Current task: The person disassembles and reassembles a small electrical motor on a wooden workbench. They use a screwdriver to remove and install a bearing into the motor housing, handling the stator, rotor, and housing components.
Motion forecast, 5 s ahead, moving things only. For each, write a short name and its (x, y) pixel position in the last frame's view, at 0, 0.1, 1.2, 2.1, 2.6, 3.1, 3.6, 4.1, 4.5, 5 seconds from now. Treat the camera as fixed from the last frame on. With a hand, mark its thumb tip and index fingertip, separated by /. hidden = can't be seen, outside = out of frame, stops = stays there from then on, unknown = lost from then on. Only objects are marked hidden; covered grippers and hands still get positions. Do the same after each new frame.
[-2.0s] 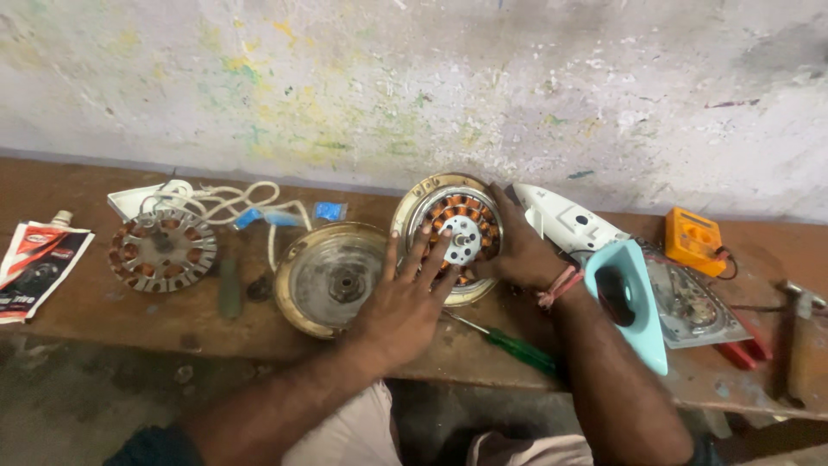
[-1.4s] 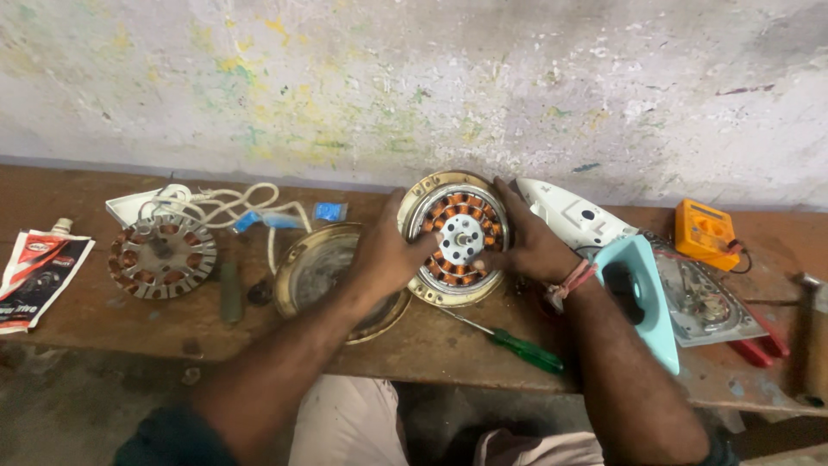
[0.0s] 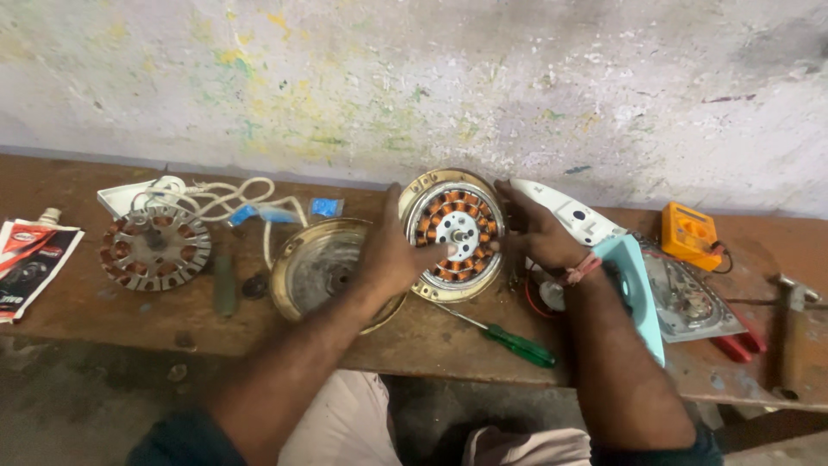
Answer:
small blue bearing packet: (326, 207) (326, 207) (326, 207) (332, 211) (336, 182) (387, 325) (433, 336) (417, 370) (409, 373) (428, 353)
left hand: (446, 246)/(395, 188) (447, 257)/(390, 181) (299, 354)/(288, 323) (318, 208)/(322, 184) (331, 191)/(324, 184) (393, 341)/(395, 322) (415, 350)/(427, 297) (412, 376)/(414, 371) (413, 383)/(415, 370) (427, 356)/(424, 337)
right hand: (494, 248)/(495, 186) (494, 253)/(495, 187) (512, 211)/(517, 186) (494, 344)/(491, 328) (487, 347)/(491, 329) (495, 356)/(502, 336) (425, 358)/(425, 356) (429, 386)/(432, 377) (420, 386)/(426, 379) (455, 373)/(450, 357)

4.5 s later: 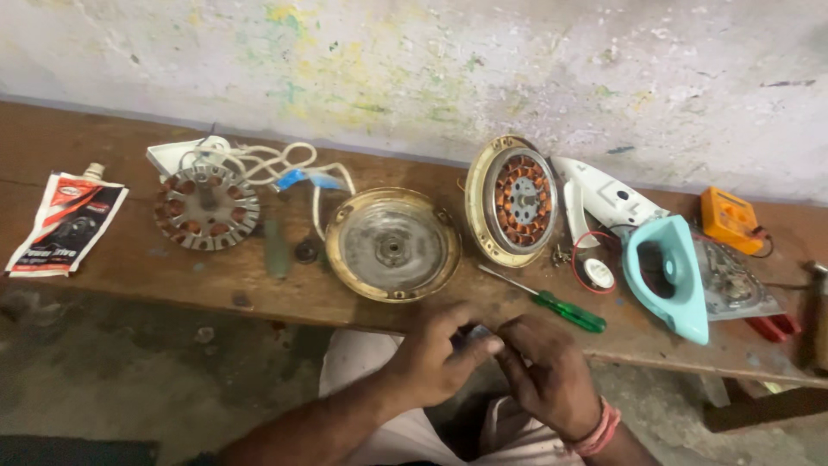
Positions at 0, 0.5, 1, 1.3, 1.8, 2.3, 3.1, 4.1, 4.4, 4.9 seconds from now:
small blue bearing packet: (476, 337) (494, 319) (496, 320) (498, 321) (507, 301) (548, 327) (510, 287) (491, 314) (490, 299) (490, 299)
left hand: (492, 344)/(491, 332) (503, 319)/(497, 302) (517, 320)/(511, 314) (514, 308)/(512, 306) (519, 288)/(516, 285) (295, 204)/(292, 208) (312, 179)/(303, 163) (461, 296)/(463, 256) (342, 235)/(332, 208) (333, 237)/(323, 209)
right hand: (495, 348)/(501, 341) (527, 338)/(521, 323) (517, 330)/(519, 324) (514, 317)/(520, 318) (513, 311)/(514, 308) (578, 325)/(563, 315) (522, 313)/(524, 306) (510, 305)/(500, 281) (533, 279)/(530, 260) (544, 212)/(549, 197)

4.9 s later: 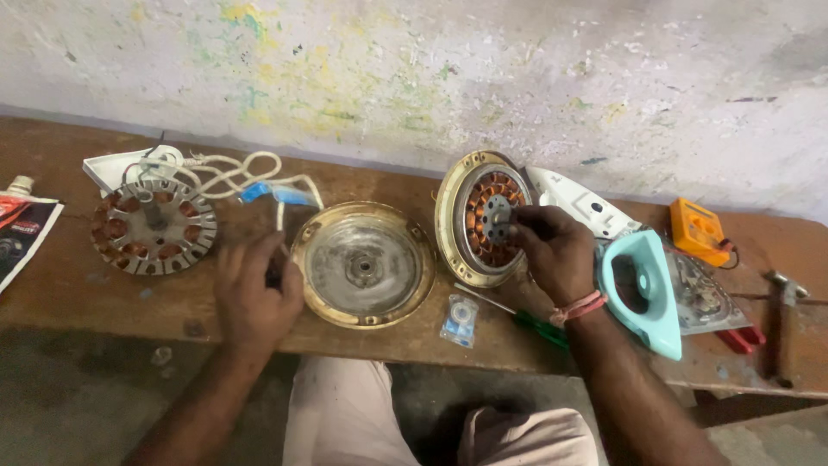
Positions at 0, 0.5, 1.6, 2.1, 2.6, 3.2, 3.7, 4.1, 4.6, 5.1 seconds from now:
small blue bearing packet: (459, 320) (459, 320) (459, 320) (459, 320) (459, 320) (459, 320) (475, 325) (494, 366) (467, 343) (473, 342)
left hand: (290, 263)/(278, 234) (293, 265)/(285, 242) (288, 265)/(279, 241) (289, 263)/(279, 241) (308, 283)/(297, 259) (474, 364)/(468, 319) (469, 334)/(468, 320) (487, 360)/(491, 339) (460, 323)/(462, 329) (476, 331)/(470, 329)
right hand: (511, 231)/(515, 216) (500, 229)/(500, 213) (501, 229)/(504, 213) (507, 233)/(510, 211) (541, 339)/(540, 323) (558, 333)/(566, 318) (562, 334)/(574, 317) (494, 387)/(497, 340) (472, 362)/(471, 348) (464, 373)/(481, 327)

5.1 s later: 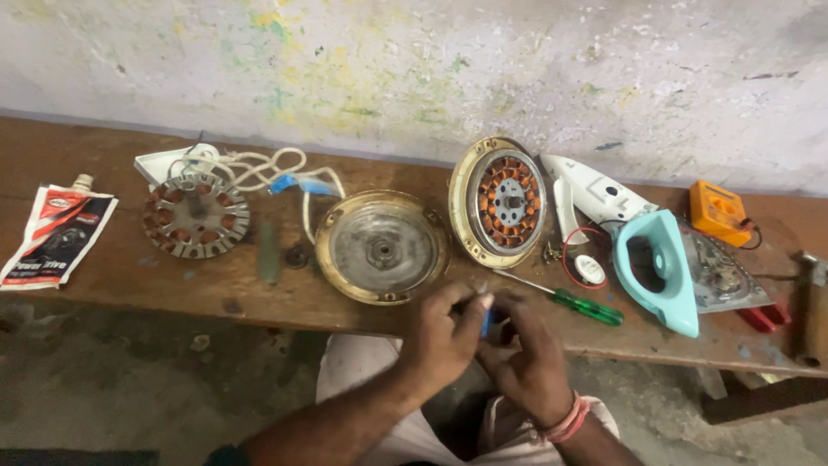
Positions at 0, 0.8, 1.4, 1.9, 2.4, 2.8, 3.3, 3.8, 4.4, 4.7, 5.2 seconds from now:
round brass-rimmed motor cover: (383, 246) (381, 248) (252, 124) (365, 219) stops
small blue bearing packet: (486, 315) (525, 297) stops
bare grey stator with copper coils: (197, 215) (197, 215) (197, 215) (197, 215) (197, 214) (144, 214) (103, 197) stops
white power cord: (267, 170) (267, 170) (267, 170) (267, 170) (267, 170) (267, 170) (267, 170) (267, 170) (279, 178) (232, 165) (172, 140)
blue and clear plastic wrapper: (316, 186) (316, 186) (316, 186) (316, 186) (316, 186) (316, 186) (316, 186) (316, 186) (292, 162) (206, 120) (19, 39)
left hand: (488, 302)/(483, 302) (332, 245)/(328, 252) (188, 161)/(181, 156) (328, 223)/(325, 226) (207, 193)/(171, 179) (123, 179)/(95, 184) (81, 174)/(63, 176) (243, 197)/(252, 162) (267, 160)/(281, 152) (197, 134)/(205, 121) (29, 64)/(38, 55)
right hand: (478, 344)/(494, 299) (520, 307)/(518, 297) (525, 307)/(522, 297) (526, 308)/(521, 298) (527, 311)/(524, 298) (525, 308)/(520, 296) (528, 310)/(524, 298) (528, 313)/(524, 300) (531, 314)/(528, 300) (528, 314)/(524, 300) (526, 313)/(521, 300)

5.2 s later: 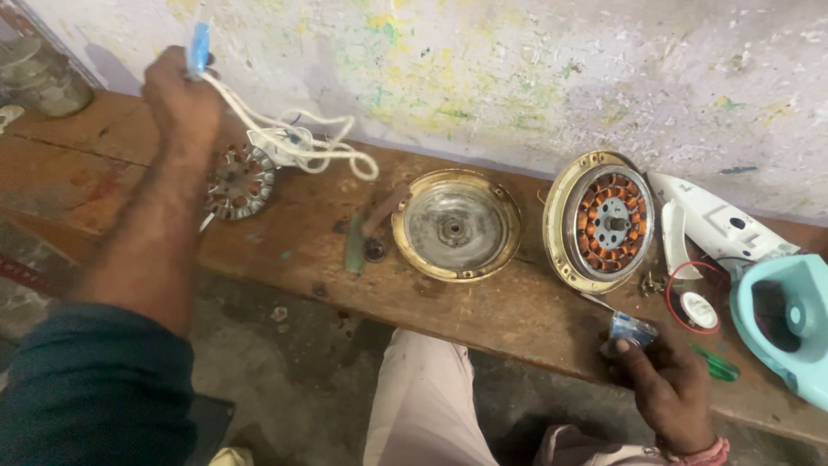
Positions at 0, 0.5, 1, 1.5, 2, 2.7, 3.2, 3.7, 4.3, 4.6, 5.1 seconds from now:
round brass-rimmed motor cover: (455, 225) (455, 225) (455, 225) (455, 225) (460, 228) (462, 228) (427, 136) (455, 208) (469, 211) stops
white power cord: (298, 136) (320, 171) (346, 180) stops
blue and clear plastic wrapper: (199, 48) (283, 172) (308, 210) (329, 244) stops
left hand: (199, 68)/(205, 60) (252, 179)/(267, 160) (351, 241)/(370, 206) (368, 204)/(373, 201) (392, 253)/(403, 248) (432, 281)/(444, 267) (392, 148)/(392, 141) (440, 252)/(448, 236) (569, 188)/(554, 163) (585, 157)/(578, 166) (580, 152)/(574, 153)
right hand: (623, 347)/(618, 331) (619, 348)/(617, 332) (622, 348)/(617, 335) (628, 349)/(623, 334) (628, 350)/(625, 338) (633, 349)/(628, 337) (630, 350)/(627, 336) (626, 348)/(624, 334) (633, 329)/(629, 313) (630, 335)/(627, 321) (630, 337)/(628, 330)

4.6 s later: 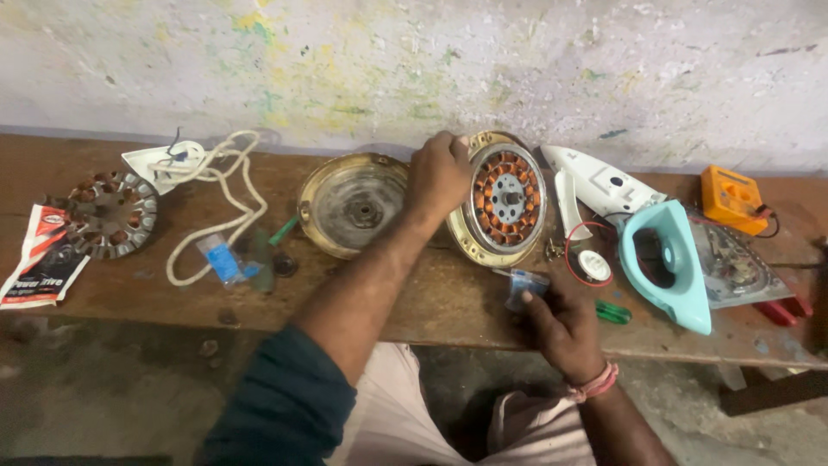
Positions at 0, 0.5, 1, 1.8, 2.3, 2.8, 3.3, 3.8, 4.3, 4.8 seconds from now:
motor housing with copper-wound stator: (497, 198) (488, 194) (475, 190) (488, 188) stops
small blue bearing packet: (525, 287) (524, 288) (525, 290) (522, 290) (528, 287) (518, 284) (504, 281) (491, 284) (478, 287) (479, 269)
left hand: (465, 137)/(462, 147) (463, 133)/(460, 135) (453, 128)/(453, 130) (443, 145)/(453, 124) (446, 181)/(446, 126) (516, 285)/(519, 273) (511, 285)/(511, 277) (503, 277)/(504, 278) (486, 263)/(493, 270) (477, 246)/(488, 248)
right hand: (525, 295)/(522, 283) (523, 297)/(521, 291) (524, 296)/(520, 289) (529, 293)/(521, 284) (531, 291)/(524, 283) (526, 296)/(537, 276) (516, 292)/(517, 290) (510, 293)/(510, 287) (488, 293)/(484, 278) (495, 277)/(495, 265)

